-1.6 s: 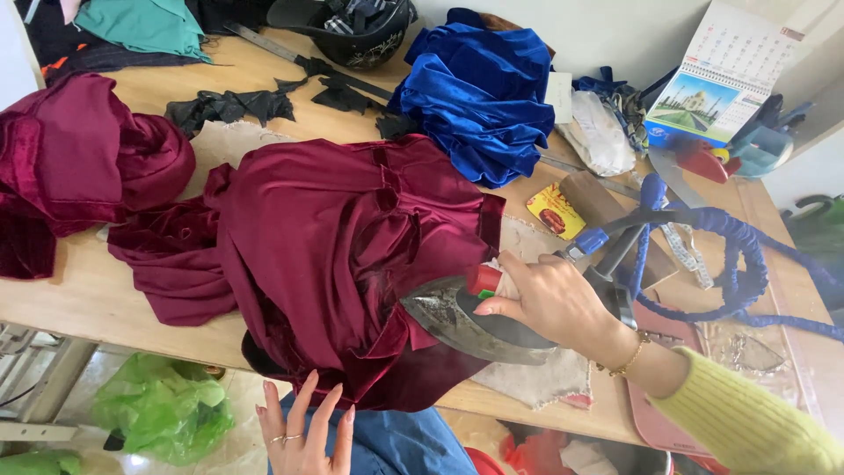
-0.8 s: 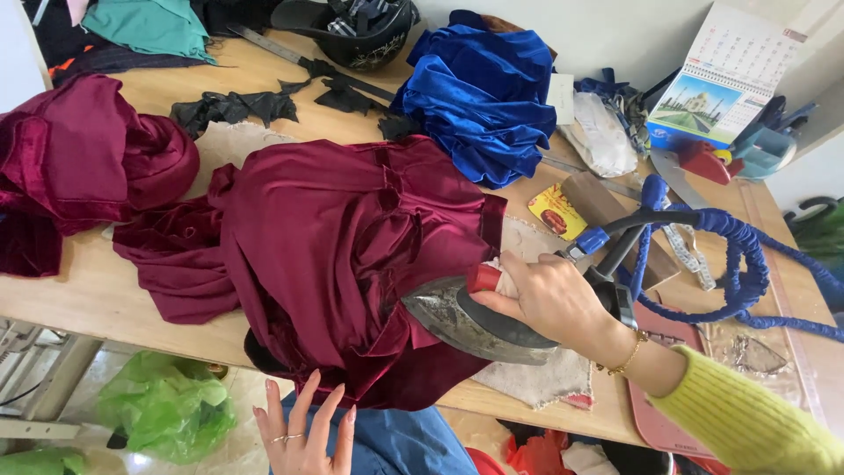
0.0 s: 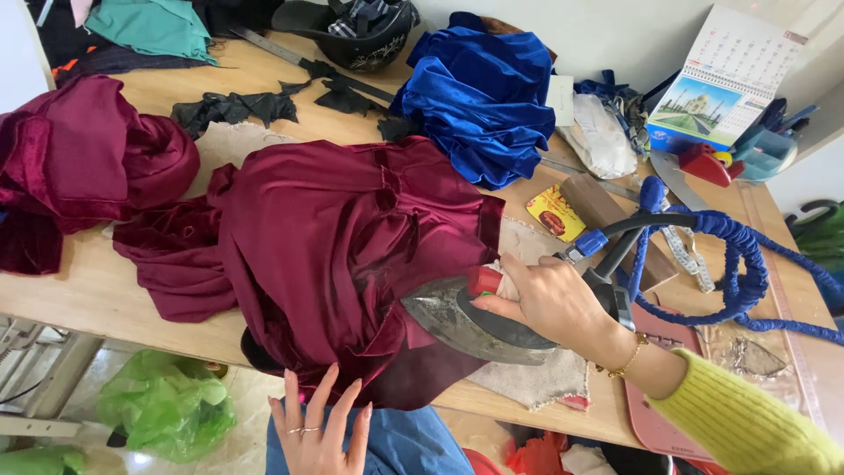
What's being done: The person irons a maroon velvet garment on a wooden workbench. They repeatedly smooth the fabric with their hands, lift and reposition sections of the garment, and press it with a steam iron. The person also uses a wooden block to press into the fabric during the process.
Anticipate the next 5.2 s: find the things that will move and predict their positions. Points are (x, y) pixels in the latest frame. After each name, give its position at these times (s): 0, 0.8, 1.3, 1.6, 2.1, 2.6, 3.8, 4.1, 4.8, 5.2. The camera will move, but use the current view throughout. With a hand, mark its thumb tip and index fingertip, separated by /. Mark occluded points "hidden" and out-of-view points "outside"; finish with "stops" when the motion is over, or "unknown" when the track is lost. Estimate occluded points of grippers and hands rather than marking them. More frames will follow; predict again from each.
steam iron with red handle: (508, 314) (688, 397) (704, 370) (674, 379) stops
wooden block: (612, 226) (612, 226) (612, 226) (611, 221) (560, 221) (466, 287) (601, 236) (597, 239) (619, 241) (619, 241)
maroon velvet garment: (336, 267) (345, 264) (341, 264) (343, 265) (349, 264) (342, 261) (348, 265) (346, 268) (356, 271) (363, 273)
left hand: (367, 405)/(360, 385) (438, 391)/(437, 357) (444, 391)/(444, 356) (443, 396)/(441, 362) (442, 405)/(438, 373) (437, 407)/(432, 371) (434, 386)/(432, 347) (426, 380)/(423, 342) (340, 361)/(342, 349) (342, 226)/(349, 205)
right hand: (479, 307)/(511, 272) (672, 354)/(676, 345) (700, 332)/(692, 336) (599, 243)/(615, 212) (554, 249)/(553, 191) (479, 331)/(450, 280) (582, 243)/(577, 195) (584, 245)/(579, 200) (506, 279)/(485, 259) (464, 298)/(455, 257)

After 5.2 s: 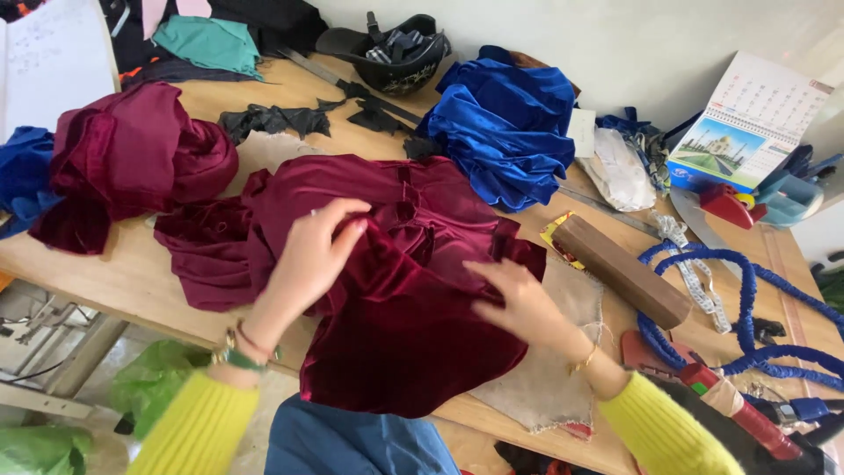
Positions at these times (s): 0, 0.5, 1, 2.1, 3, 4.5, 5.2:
maroon velvet garment: (376, 274) (382, 269) (382, 265) (383, 258) (381, 269) stops
left hand: (361, 228)/(368, 209) (357, 230)/(355, 201) (344, 184)/(351, 189) (323, 162)/(313, 153) (449, 412)/(458, 399) (451, 257)/(457, 265) (454, 338)/(461, 332)
right hand: (470, 309)/(464, 268) (479, 232)/(473, 236) (476, 166)/(449, 201) (502, 183)/(500, 159) (553, 298)/(546, 277) (513, 240)/(522, 241) (537, 315)/(525, 331)

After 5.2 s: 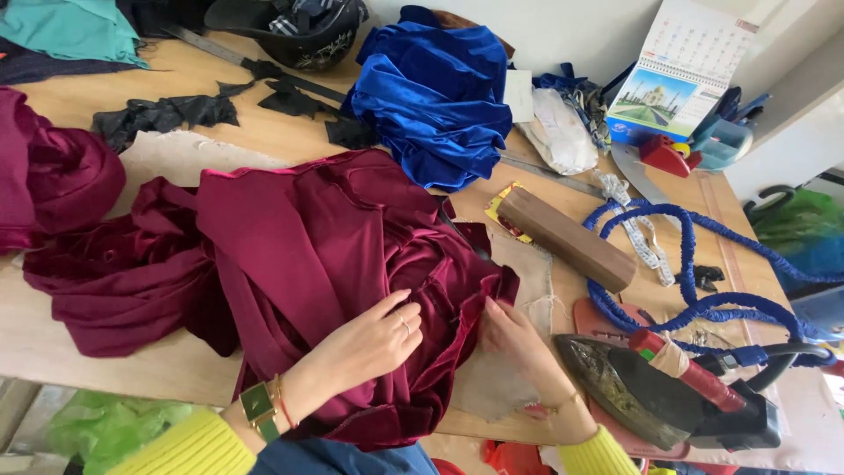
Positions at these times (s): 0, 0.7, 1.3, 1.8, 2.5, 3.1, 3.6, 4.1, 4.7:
left hand: (403, 339)/(411, 331) (434, 345)/(423, 318) (391, 275)/(398, 279) (408, 258)/(408, 265) (403, 365)/(415, 363) (456, 389)/(445, 321) (455, 393)/(445, 318) (450, 390)/(449, 320) (454, 385)/(450, 321)
right hand: (489, 300)/(479, 318) (472, 289)/(485, 294) (439, 268)/(450, 255) (439, 257)/(449, 250) (477, 307)/(484, 321) (461, 306)/(489, 287) (483, 336)/(472, 312) (498, 287)/(494, 266) (491, 302)/(491, 291)

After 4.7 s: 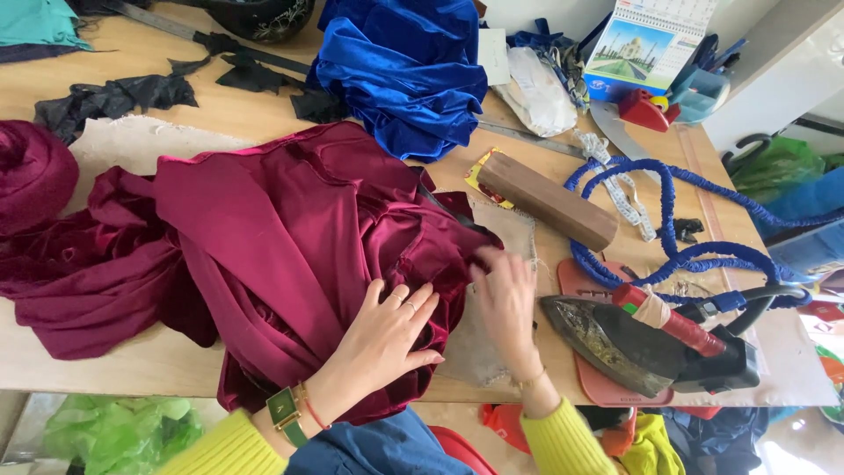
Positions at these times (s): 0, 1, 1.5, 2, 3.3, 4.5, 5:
left hand: (444, 357)/(435, 294) (390, 260)/(394, 260) (438, 357)/(432, 315) (438, 353)/(434, 316) (444, 380)/(439, 310) (394, 246)/(390, 237) (389, 221)/(392, 222)
right hand: (475, 272)/(475, 261) (445, 303)/(433, 283) (434, 308)/(420, 295) (434, 302)/(429, 301) (414, 287)/(421, 283) (427, 345)/(426, 291) (420, 345)/(424, 295)

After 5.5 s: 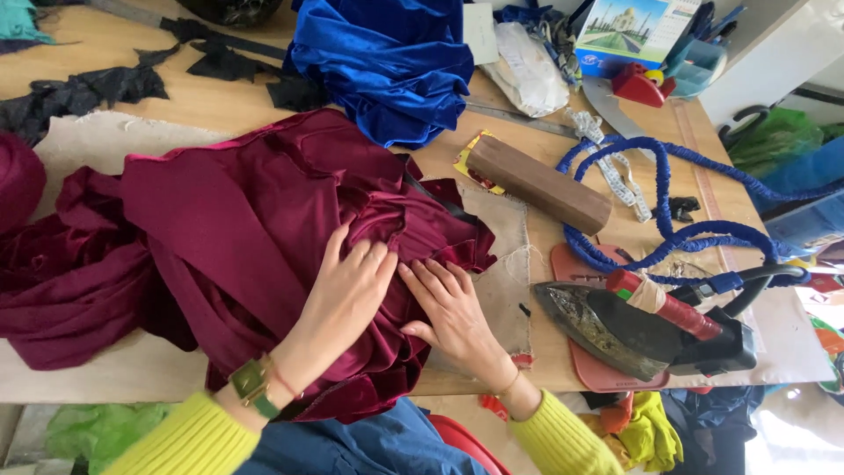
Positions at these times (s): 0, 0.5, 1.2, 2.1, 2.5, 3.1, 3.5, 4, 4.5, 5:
left hand: (385, 269)/(387, 261) (384, 290)/(379, 263) (396, 305)/(379, 265) (400, 311)/(399, 276) (424, 294)/(409, 286) (428, 288)/(414, 292) (428, 290)/(414, 295) (431, 307)/(427, 286) (449, 340)/(434, 288) (455, 338)/(430, 289)
right hand: (400, 341)/(404, 267) (383, 330)/(387, 261) (414, 245)/(411, 223) (433, 324)/(431, 291) (432, 335)/(429, 295) (445, 334)/(441, 302) (443, 335)/(438, 304) (456, 302)/(447, 269) (459, 242)/(477, 207) (465, 238)/(468, 228)

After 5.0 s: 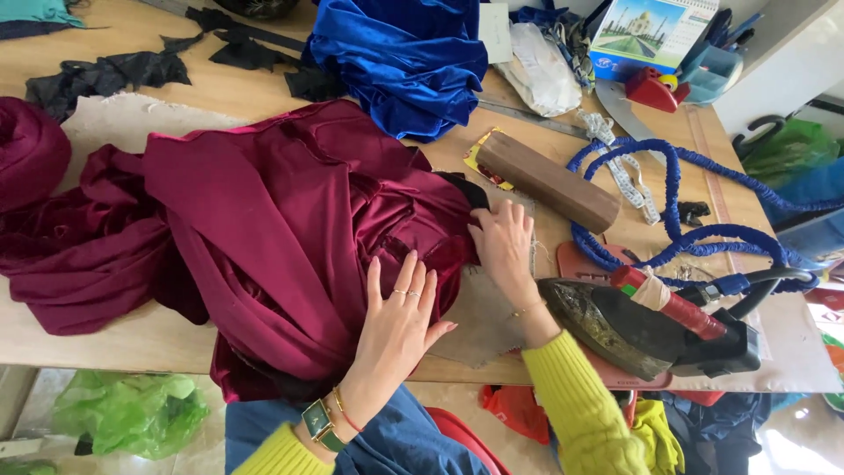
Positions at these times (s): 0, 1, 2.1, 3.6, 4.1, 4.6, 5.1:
left hand: (457, 321)/(434, 272) (449, 332)/(435, 269) (376, 231)/(370, 234) (448, 331)/(431, 270) (451, 330)/(436, 270) (443, 335)/(434, 278) (439, 372)/(428, 328)
right hand: (471, 227)/(474, 217) (433, 208)/(428, 198) (406, 319)/(404, 254) (512, 268)/(512, 245) (481, 260)/(475, 246) (445, 276)/(442, 265) (449, 292)/(436, 276)

